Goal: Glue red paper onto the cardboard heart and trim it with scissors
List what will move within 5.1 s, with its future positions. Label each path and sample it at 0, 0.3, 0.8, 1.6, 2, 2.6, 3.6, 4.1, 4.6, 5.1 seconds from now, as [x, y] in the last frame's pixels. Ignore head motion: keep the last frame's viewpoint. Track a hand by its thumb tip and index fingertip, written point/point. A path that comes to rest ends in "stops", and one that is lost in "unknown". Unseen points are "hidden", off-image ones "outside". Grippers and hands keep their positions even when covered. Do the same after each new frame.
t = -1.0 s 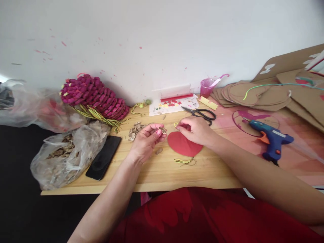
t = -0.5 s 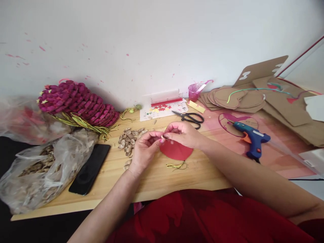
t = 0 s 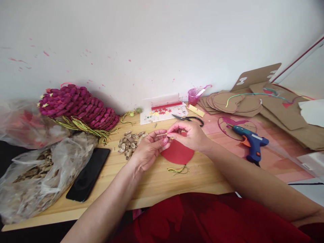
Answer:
black-handled scissors: [187, 119] [184, 120] [185, 121] [170, 135] [170, 135] stops
small oval wood slice: [168, 136] [163, 132] [156, 129] [156, 127] [156, 127] [156, 128] [156, 125] [157, 126] [156, 128] [153, 127]
left hand: [169, 139]/[166, 132] [163, 136]/[162, 127] [158, 133]/[154, 126] [159, 132]/[155, 127] [158, 132]/[155, 127] [158, 133]/[156, 128] [155, 130]/[152, 124] [155, 130]/[153, 125] [155, 129]/[153, 124] [153, 127]/[152, 125]
right hand: [169, 133]/[169, 134] [184, 125]/[184, 121] [191, 125]/[192, 125] [167, 142]/[177, 138] [168, 143]/[177, 139] [166, 144]/[177, 140] [168, 141]/[180, 138] stops

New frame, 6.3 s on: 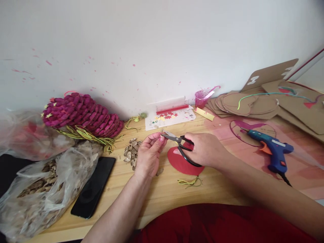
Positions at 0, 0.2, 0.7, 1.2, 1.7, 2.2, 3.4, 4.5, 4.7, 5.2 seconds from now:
black-handled scissors: [182, 143] [182, 142] [182, 142] [183, 142] [183, 141] [182, 142] [183, 142] [186, 136] [187, 131] [188, 130]
small oval wood slice: [164, 134] [162, 133] [162, 133] [162, 133] [164, 135] [168, 141] [167, 140] [167, 140] [168, 143] [163, 147]
left hand: [165, 137]/[158, 134] [164, 138]/[156, 133] [165, 139]/[157, 134] [164, 138]/[157, 134] [163, 137]/[160, 134] [166, 141]/[165, 138] [164, 141]/[164, 137] [165, 141]/[166, 136] [167, 142]/[167, 137] [160, 147]/[163, 146]
right hand: [176, 150]/[189, 147] [178, 147]/[189, 146] [177, 149]/[189, 147] [179, 148]/[190, 148] [177, 146]/[191, 145] [179, 146]/[189, 145] [178, 147]/[190, 145] [182, 140]/[193, 141] [188, 135]/[194, 135] [190, 134]/[195, 133]

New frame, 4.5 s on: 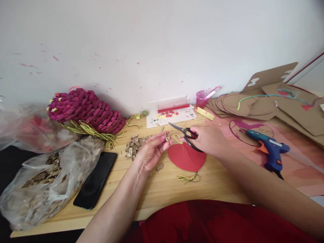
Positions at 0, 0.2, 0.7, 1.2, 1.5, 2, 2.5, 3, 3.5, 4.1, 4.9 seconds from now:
small oval wood slice: [168, 137] [169, 140] [163, 145] [166, 144] [166, 145] [162, 139] stops
left hand: [166, 138]/[167, 133] [169, 138]/[168, 134] [161, 144]/[164, 143] [161, 142]/[164, 141] [164, 146]/[168, 144] [160, 144]/[162, 143] [159, 144]/[161, 143] [159, 144]/[166, 145] [156, 138]/[156, 141] [156, 145]/[160, 145] [155, 142]/[157, 142]
right hand: [182, 137]/[193, 139] [188, 133]/[194, 134] [190, 132]/[195, 132] [190, 132]/[195, 133] stops

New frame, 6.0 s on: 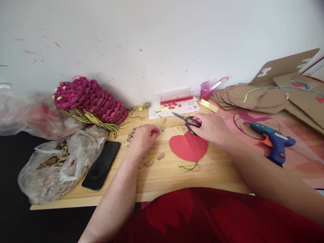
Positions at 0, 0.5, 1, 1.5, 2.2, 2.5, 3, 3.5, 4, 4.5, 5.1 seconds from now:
black-handled scissors: [188, 122] [188, 121] [188, 121] [182, 127] [182, 130] stops
small oval wood slice: [159, 132] [159, 132] [158, 132] [159, 122] [168, 121] [168, 121] [167, 122] [167, 123] [168, 125] [167, 126] [166, 123]
left hand: [156, 134]/[159, 133] [155, 133]/[158, 132] [155, 133]/[159, 132] [159, 123]/[158, 120] [167, 126]/[165, 125] [167, 127]/[165, 125] [167, 126]/[165, 123] [170, 127]/[165, 123] [170, 129]/[168, 125] [169, 129]/[166, 123] [169, 128]/[164, 118]
right hand: [189, 125]/[195, 126] [189, 125]/[195, 126] [189, 125]/[195, 127] [179, 135]/[185, 130] [177, 137]/[186, 133] [177, 137]/[188, 134] [176, 136]/[188, 135] [176, 135]/[189, 135] [176, 137]/[189, 134] [178, 135]/[190, 135] [179, 135]/[189, 135]

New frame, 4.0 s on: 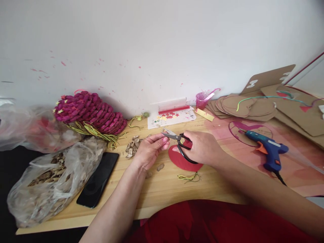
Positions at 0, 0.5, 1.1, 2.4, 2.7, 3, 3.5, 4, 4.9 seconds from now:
left hand: [169, 140]/[167, 136] [168, 139]/[164, 134] [168, 138]/[162, 128] [164, 136]/[159, 132] stops

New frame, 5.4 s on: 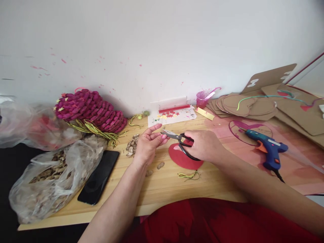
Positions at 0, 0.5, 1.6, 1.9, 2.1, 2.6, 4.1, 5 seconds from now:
black-handled scissors: [182, 140] [183, 140] [184, 136] [183, 137] [190, 128] [199, 123] [179, 140] [188, 129]
right hand: [178, 144]/[190, 144] [177, 145]/[190, 145] [178, 141]/[191, 141] [178, 141]/[191, 141] [186, 132]/[196, 134] [199, 127]/[206, 128] [174, 148]/[188, 146] [184, 133]/[195, 135]

